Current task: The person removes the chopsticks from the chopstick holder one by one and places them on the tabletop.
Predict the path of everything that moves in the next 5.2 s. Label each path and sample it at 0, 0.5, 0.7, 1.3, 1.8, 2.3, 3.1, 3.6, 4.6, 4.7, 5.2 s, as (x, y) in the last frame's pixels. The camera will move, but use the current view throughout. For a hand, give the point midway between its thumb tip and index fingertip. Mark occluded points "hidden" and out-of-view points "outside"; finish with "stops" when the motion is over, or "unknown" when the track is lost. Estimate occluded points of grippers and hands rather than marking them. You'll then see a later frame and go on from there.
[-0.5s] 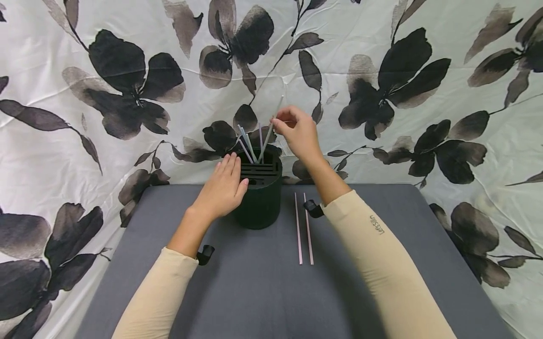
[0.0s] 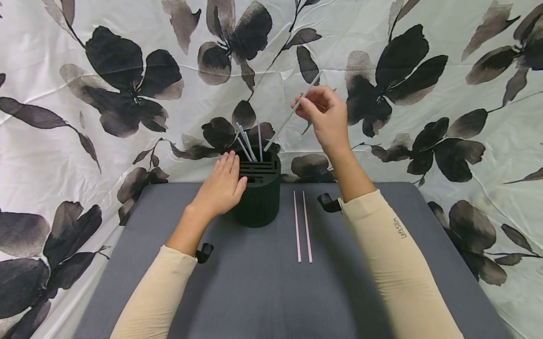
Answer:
pale green chopstick: (293, 112) (324, 125) (332, 142) (329, 189) (323, 217) (320, 231) stops
right hand: (307, 98) (339, 113) (346, 129) (339, 169) (330, 194) (325, 208) (323, 210) (325, 208) (291, 155) (284, 150) (258, 152)

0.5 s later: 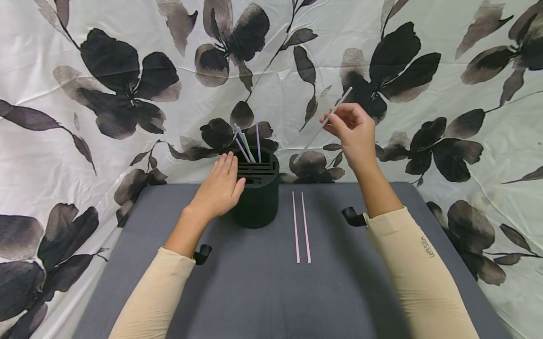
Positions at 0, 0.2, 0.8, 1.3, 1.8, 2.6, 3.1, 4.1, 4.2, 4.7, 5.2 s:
pale green chopstick: (323, 125) (331, 142) (328, 187) (322, 214) (320, 228) (319, 227) (318, 229) stops
right hand: (337, 113) (343, 128) (337, 167) (329, 192) (324, 205) (322, 207) (324, 205) (290, 154) (283, 150) (258, 152) (256, 154)

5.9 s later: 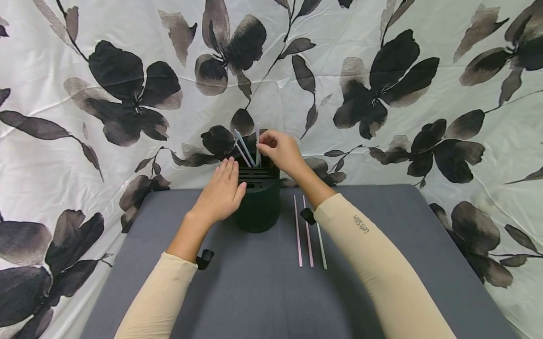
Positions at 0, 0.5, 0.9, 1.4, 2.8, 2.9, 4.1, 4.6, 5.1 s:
pale green chopstick: (258, 146) (273, 133) (302, 116) (333, 141) (328, 250) (328, 250) (325, 256) (315, 271) (315, 271)
right hand: (264, 144) (281, 124) (315, 102) (345, 126) (337, 225) (337, 226) (335, 224) (312, 199) (284, 176)

